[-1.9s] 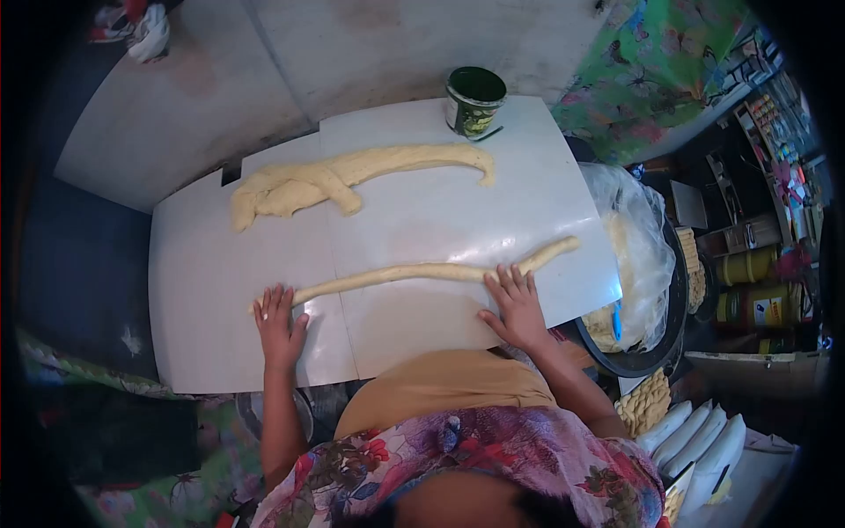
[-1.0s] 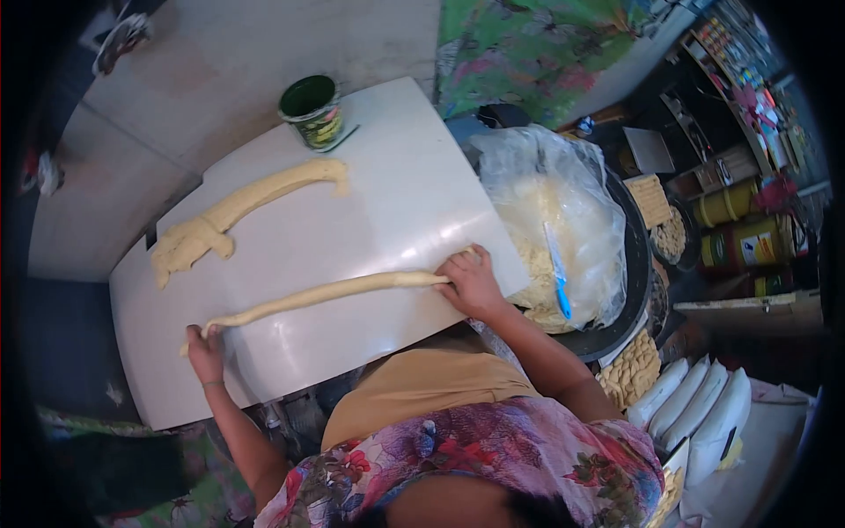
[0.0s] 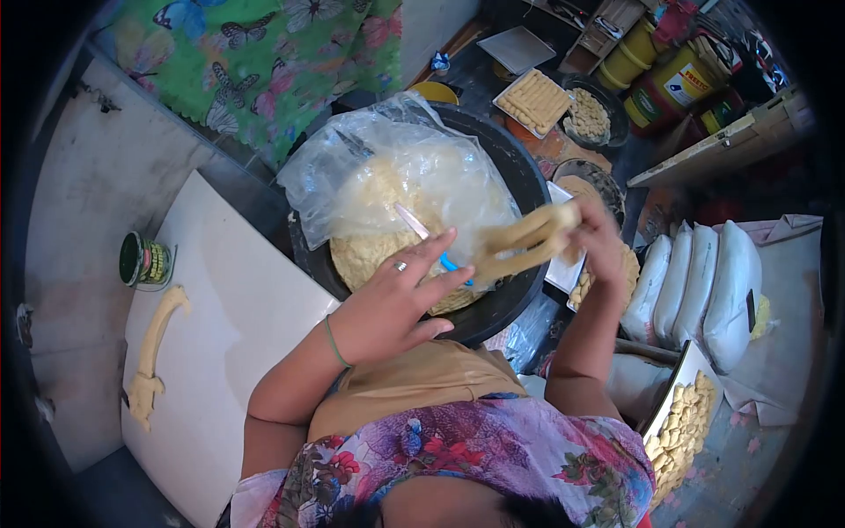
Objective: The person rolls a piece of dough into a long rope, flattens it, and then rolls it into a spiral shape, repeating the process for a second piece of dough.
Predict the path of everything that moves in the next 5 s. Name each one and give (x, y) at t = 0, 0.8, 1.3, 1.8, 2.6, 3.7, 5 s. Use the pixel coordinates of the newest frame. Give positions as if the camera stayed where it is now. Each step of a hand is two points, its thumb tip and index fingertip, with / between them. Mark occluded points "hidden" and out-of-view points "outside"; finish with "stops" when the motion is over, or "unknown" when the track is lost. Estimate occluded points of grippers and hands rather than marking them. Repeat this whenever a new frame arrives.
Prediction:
dough strip with a wide end: (141, 388) (141, 388) (141, 388) (141, 388) (131, 387) (206, 426) (210, 421)
left hand: (444, 327)/(470, 271) (357, 352)/(349, 320) (225, 419)/(203, 412) (166, 404)/(151, 401) (142, 397)/(131, 381) (188, 459)/(171, 443) (220, 439)/(207, 418)
right hand: (565, 231)/(560, 211) (348, 334)/(324, 306) (253, 389)/(230, 359) (188, 396)/(167, 370) (108, 380)/(111, 379) (244, 352)/(225, 325) (230, 327)/(230, 313)

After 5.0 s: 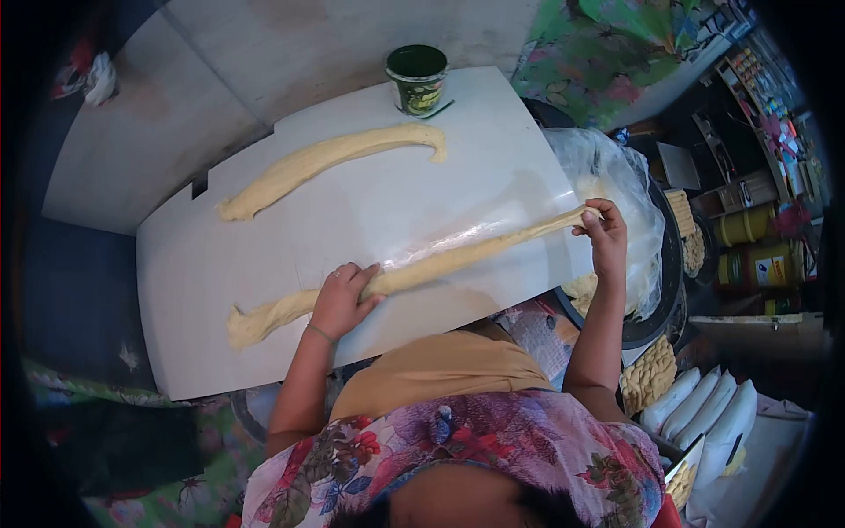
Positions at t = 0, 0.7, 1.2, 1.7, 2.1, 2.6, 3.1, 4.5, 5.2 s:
dough strip with a wide end: (403, 276) (419, 274) (448, 266) (451, 268) (443, 271) (429, 275) (402, 279) (352, 287) (340, 292)
left hand: (382, 304)/(374, 271) (537, 283)/(540, 231) (581, 268)/(564, 223) (594, 268)/(586, 225) (579, 277)/(568, 240) (555, 285)/(546, 262) (536, 290)/(525, 267) (396, 308)/(385, 286) (381, 331)/(377, 312)
right hand: (585, 211)/(584, 202) (581, 222)/(576, 212) (598, 215)/(584, 206) (598, 174)/(580, 170) (521, 210)/(511, 179) (493, 238)/(474, 206) (463, 229)/(451, 196) (373, 272)/(356, 241) (327, 248)/(319, 213)

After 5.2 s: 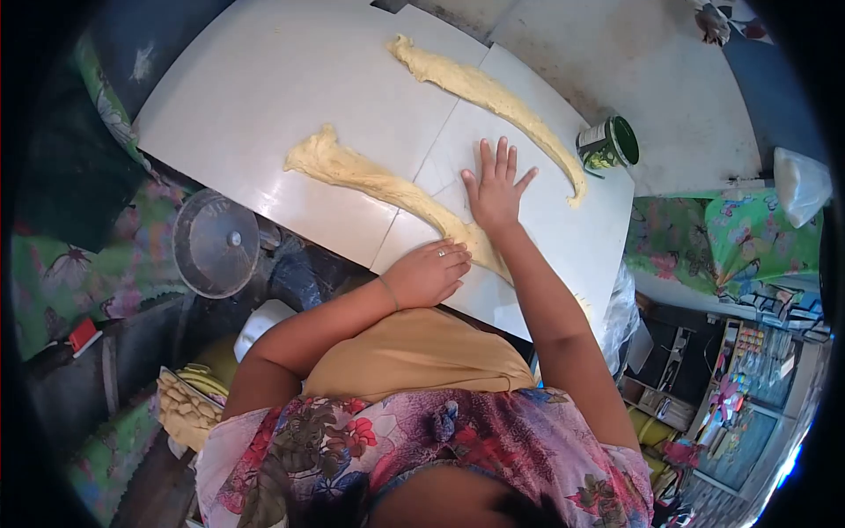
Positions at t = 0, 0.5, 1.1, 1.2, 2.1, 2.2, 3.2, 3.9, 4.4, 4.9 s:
dough strip with a wide end: (438, 218) (410, 197) (368, 180) (357, 176) (315, 161) (306, 161) (313, 165) (339, 164) (362, 166) (375, 170)
left hand: (458, 284)/(468, 266) (352, 148)/(329, 138) (272, 101)/(258, 93) (273, 102)/(260, 95) (182, 134)/(173, 128) (183, 135)/(175, 130) (252, 134)/(238, 106) (293, 186)/(293, 143) stops
right hand: (468, 178)/(492, 149) (399, 240)/(405, 181) (357, 227)/(354, 161) (343, 216)/(341, 149) (226, 167)/(227, 107) (214, 163)/(212, 111) (233, 78)/(243, 48) (292, 78)/(311, 45) (347, 83)/(372, 51) (390, 122)/(414, 91)

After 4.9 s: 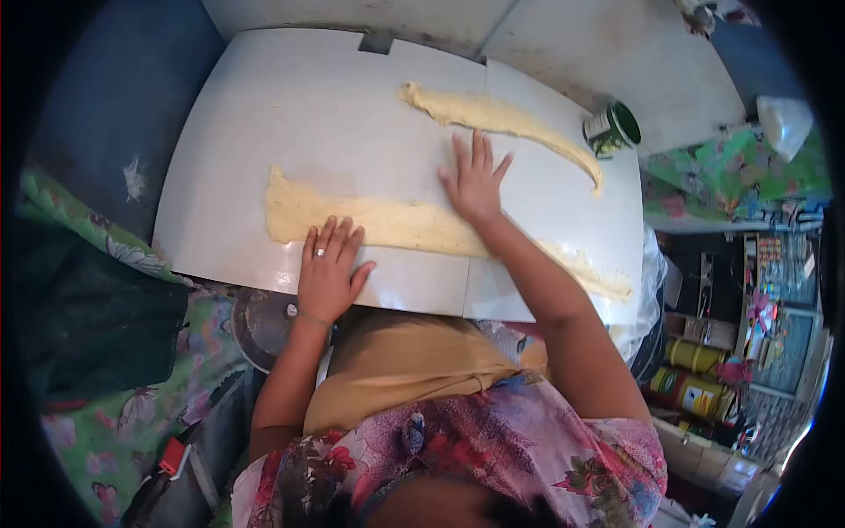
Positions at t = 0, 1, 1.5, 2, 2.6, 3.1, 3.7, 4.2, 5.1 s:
dough strip with a wide end: (442, 231) (465, 235) (482, 241) (453, 236) (418, 231) (392, 234) (444, 222) (480, 238) (571, 267)
left hand: (370, 265)/(358, 232) (434, 285)/(426, 248) (477, 281)/(464, 246) (446, 270)/(433, 237) (398, 251)/(385, 221) (343, 252)/(330, 227) (344, 249)/(334, 226) (432, 227)/(419, 189) (584, 243)/(583, 217)
right hand: (435, 177)/(446, 141) (513, 178)/(527, 149) (443, 158)/(456, 119) (409, 165)/(416, 127) (350, 163)/(355, 125) (289, 182)/(282, 142) (305, 195)/(293, 158) (548, 242)/(559, 208) (646, 282)/(656, 263)

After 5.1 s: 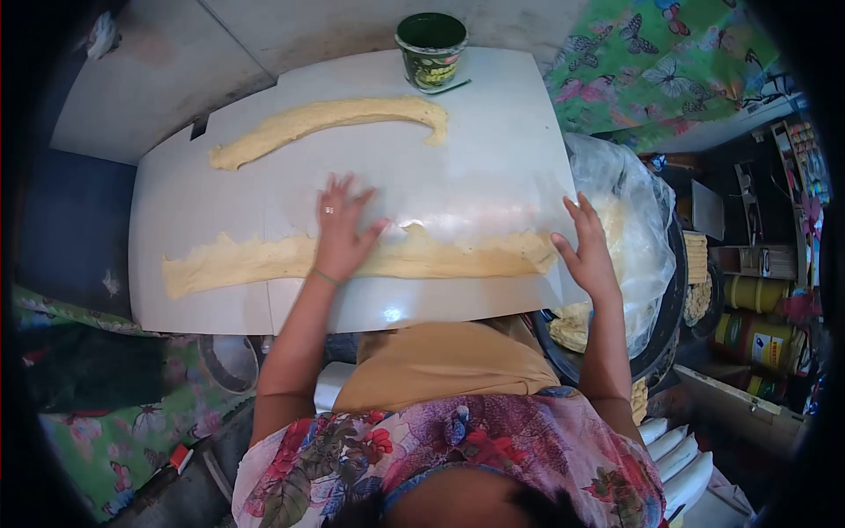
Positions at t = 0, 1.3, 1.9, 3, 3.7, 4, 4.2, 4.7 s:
left hand: (381, 221)/(370, 189) (525, 296)/(532, 280) (545, 255)/(537, 250) (525, 264)/(521, 256) (509, 266)/(504, 252) (513, 272)/(514, 256) (511, 272)/(515, 260) (493, 269)/(484, 258)
right hand: (553, 236)/(567, 199) (524, 199)/(539, 167) (560, 247)/(554, 212) (540, 262)/(531, 248) (538, 233)/(532, 224) (529, 224)/(520, 218) (529, 238)/(517, 234) (499, 239)/(493, 233)

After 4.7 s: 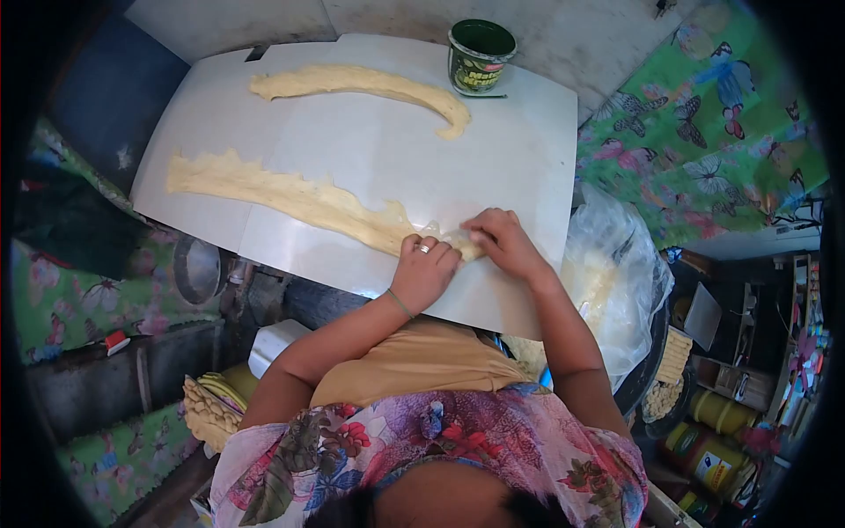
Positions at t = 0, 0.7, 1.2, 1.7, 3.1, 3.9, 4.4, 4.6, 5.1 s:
dough strip with a wide end: (330, 209) (326, 207) (311, 201) (300, 198) (274, 186) (265, 187) (261, 184) (256, 178) (254, 176)
left hand: (456, 272)/(451, 257) (426, 249)/(417, 236) (395, 226)/(382, 215) (380, 235)/(375, 220) (327, 213)/(322, 194) (308, 215)/(306, 198) (289, 201)/(288, 189) (279, 185)/(279, 170) (274, 186)/(271, 175)
right hand: (471, 244)/(468, 236) (460, 194)/(467, 187) (437, 189)/(433, 163) (396, 224)/(381, 203) (339, 212)/(334, 193) (339, 194)/(339, 185) (338, 181)/(330, 168) (322, 137)/(318, 119) (307, 145)/(302, 127)

